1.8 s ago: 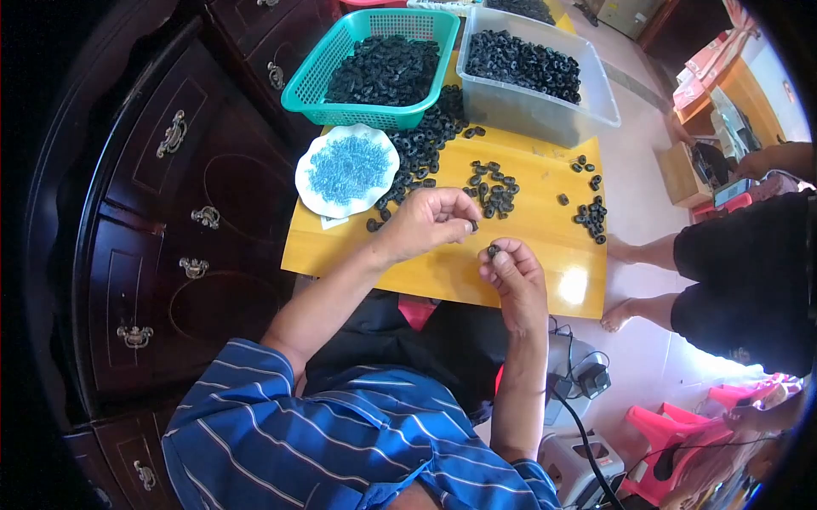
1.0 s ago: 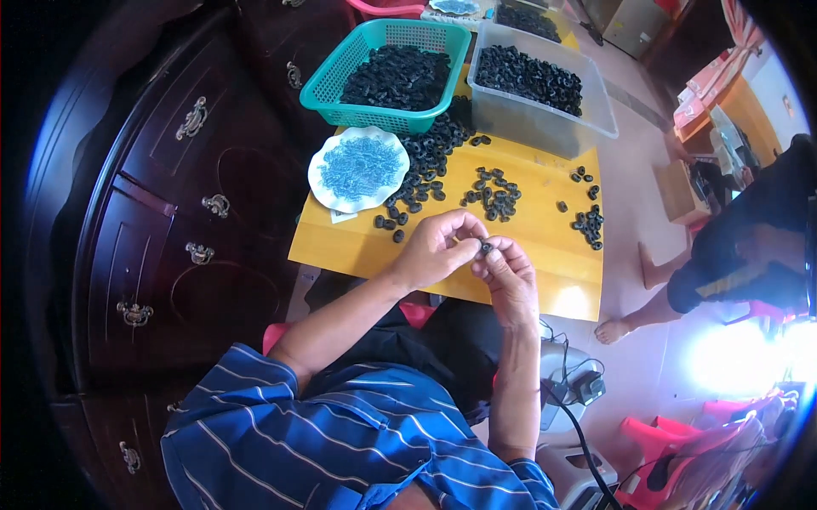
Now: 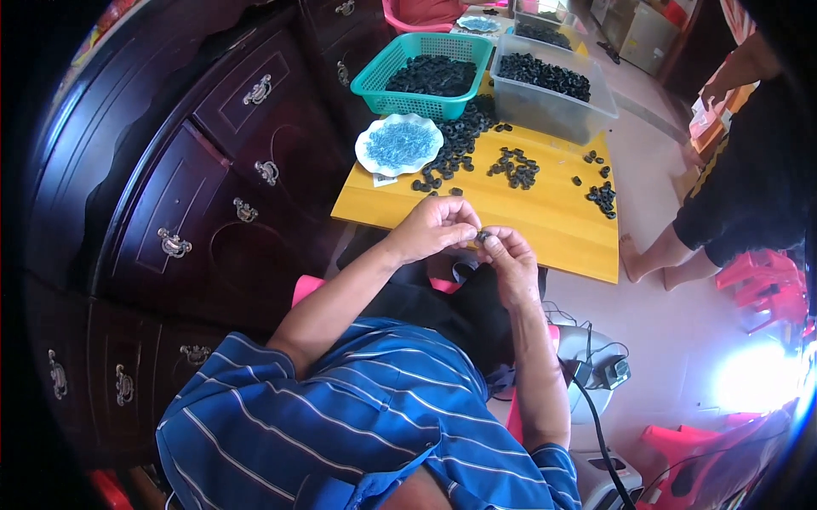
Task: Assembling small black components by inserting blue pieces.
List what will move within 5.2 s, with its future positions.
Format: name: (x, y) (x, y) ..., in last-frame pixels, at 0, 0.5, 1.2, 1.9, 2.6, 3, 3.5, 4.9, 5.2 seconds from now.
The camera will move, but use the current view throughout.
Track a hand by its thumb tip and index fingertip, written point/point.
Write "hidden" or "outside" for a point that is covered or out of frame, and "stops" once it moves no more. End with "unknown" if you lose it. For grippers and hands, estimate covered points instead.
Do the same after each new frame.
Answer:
black oval plastic shell: (483, 236) (488, 237) (504, 221) (499, 229) hidden hidden hidden hidden hidden
left hand: (475, 229)/(476, 227) (482, 232)/(480, 232) (495, 227)/(499, 198) (497, 234)/(502, 222) (467, 235)/(466, 231) (451, 104)/(451, 93) (548, 165)/(546, 161) (504, 187)/(509, 179) (510, 193)/(514, 184)
right hand: (490, 238)/(486, 233) (491, 240)/(490, 236) (510, 228)/(505, 225) (507, 231)/(503, 231) (484, 238)/(474, 239) (485, 240)/(477, 236) stops

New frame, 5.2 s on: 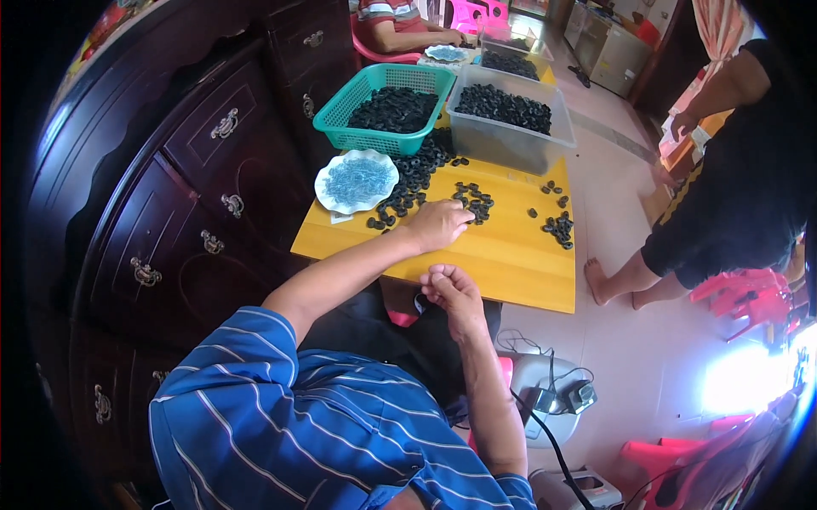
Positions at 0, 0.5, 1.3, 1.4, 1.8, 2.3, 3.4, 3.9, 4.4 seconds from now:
black oval plastic shell: hidden (463, 231) (455, 251) (453, 254) (448, 266) (452, 268) hidden (452, 266) (446, 269)
left hand: (465, 227)/(470, 219) (461, 236)/(464, 226) (449, 273)/(449, 266) (449, 272)/(448, 265) (436, 269)/(438, 263) (431, 262)/(430, 262) (444, 278)/(437, 270) (451, 255)/(446, 250) (451, 210)/(442, 206)
right hand: (436, 275)/(431, 269) (440, 274)/(435, 268) (458, 266)/(447, 268) (458, 266)/(449, 266) (453, 268)/(449, 260) (459, 267)/(453, 261) (453, 272)/(446, 266) (463, 268)/(450, 263) (455, 271)/(449, 264)

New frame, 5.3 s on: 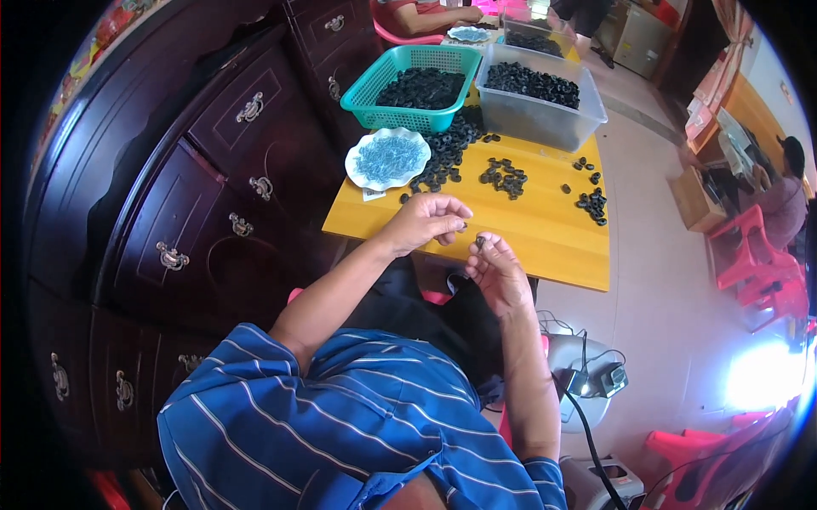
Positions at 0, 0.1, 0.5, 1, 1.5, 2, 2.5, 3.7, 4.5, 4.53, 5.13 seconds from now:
left hand: (461, 221)/(464, 222) (462, 223)/(465, 222) (467, 234)/(467, 234) (472, 241)/(470, 241) (474, 238)/(476, 227) (480, 244)/(488, 222) (483, 247)/(487, 232) (472, 147)/(476, 145) (537, 157)/(542, 153) (537, 157)/(540, 153) (498, 142)/(497, 141)
right hand: (489, 243)/(482, 237) (487, 244)/(481, 237) (484, 243)/(476, 237) (481, 247)/(480, 242) (481, 245)/(477, 240) (492, 240)/(487, 234) (494, 242)/(489, 241) (476, 246)/(470, 246) (465, 246)/(461, 244) stops

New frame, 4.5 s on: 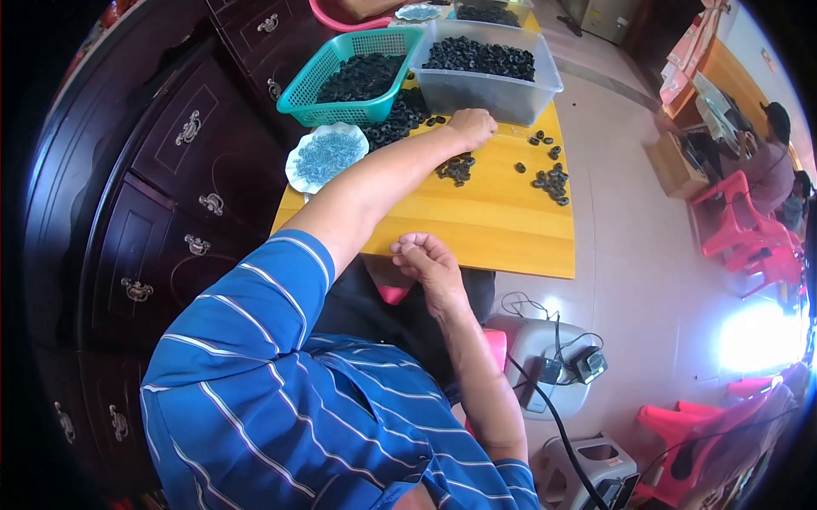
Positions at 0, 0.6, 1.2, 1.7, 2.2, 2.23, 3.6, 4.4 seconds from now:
black oval plastic shell: hidden hidden hidden hidden (432, 214) (432, 221) (424, 231) (429, 229)
left hand: (489, 134)/(493, 130) (442, 124)/(442, 123) (435, 148)/(442, 146) (441, 149)/(444, 145) (423, 215)/(428, 209) (423, 222)/(428, 216) (413, 221)/(417, 217) (425, 212)/(429, 206)
right hand: (407, 244)/(403, 241) (410, 243)/(405, 239) (411, 246)/(407, 241) (410, 243)/(405, 239) (441, 229)/(435, 226) (442, 229)/(437, 226) (428, 236)/(425, 231) (435, 232)/(428, 231)

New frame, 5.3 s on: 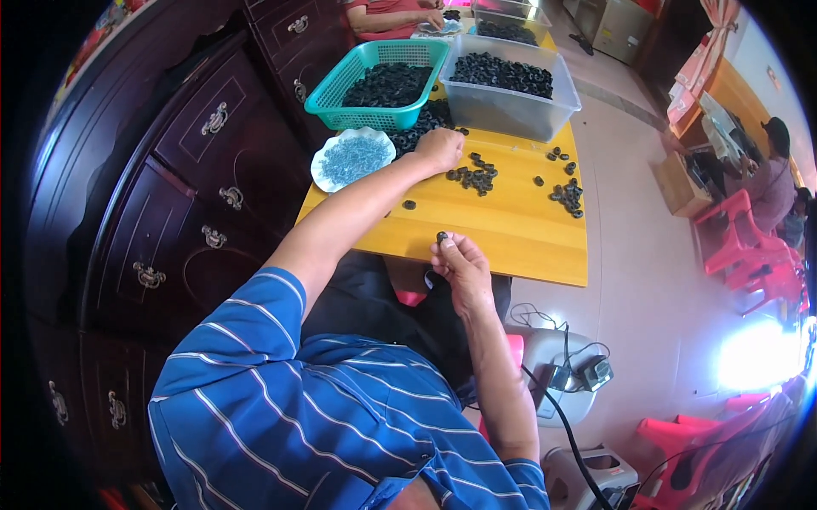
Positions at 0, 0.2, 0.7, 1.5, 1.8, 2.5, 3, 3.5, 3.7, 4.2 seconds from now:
left hand: (458, 150)/(457, 150) (457, 149)/(455, 147) (437, 218)/(438, 219) (439, 231)/(440, 232) (438, 235)/(438, 237) (437, 234)/(445, 214) (444, 247)/(452, 225) stops

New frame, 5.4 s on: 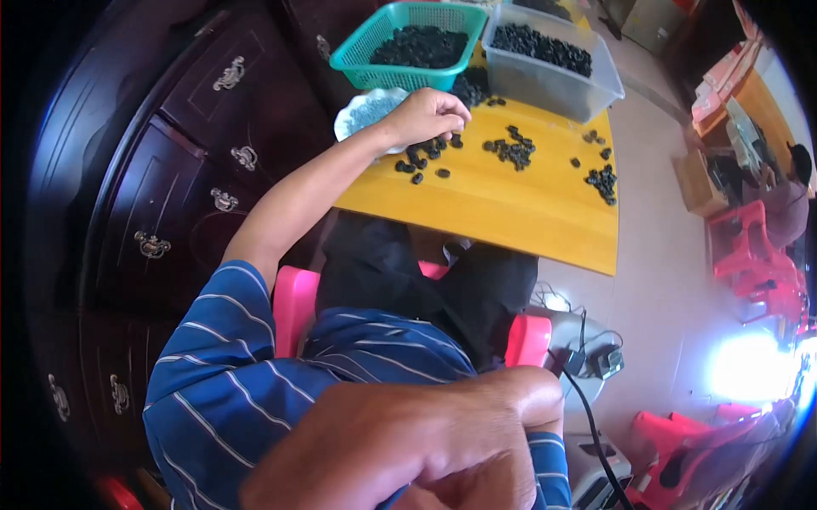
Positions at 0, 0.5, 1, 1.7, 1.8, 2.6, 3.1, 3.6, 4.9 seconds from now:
black oval plastic shell: hidden hidden hidden hidden hidden (535, 191) (526, 188) (494, 187) (495, 184)
left hand: (463, 122)/(469, 122) (504, 138)/(509, 132) (562, 130)/(559, 124) (510, 118)/(504, 113) (493, 143)/(488, 135) (487, 176)/(485, 172) stops
right hand: outside (321, 449)/(285, 430) (589, 178)/(564, 205) (544, 173)/(545, 165) (541, 171)/(540, 163) (542, 198)/(543, 193) (529, 189)/(525, 188) (506, 189)/(494, 187) (502, 195)/(497, 190)

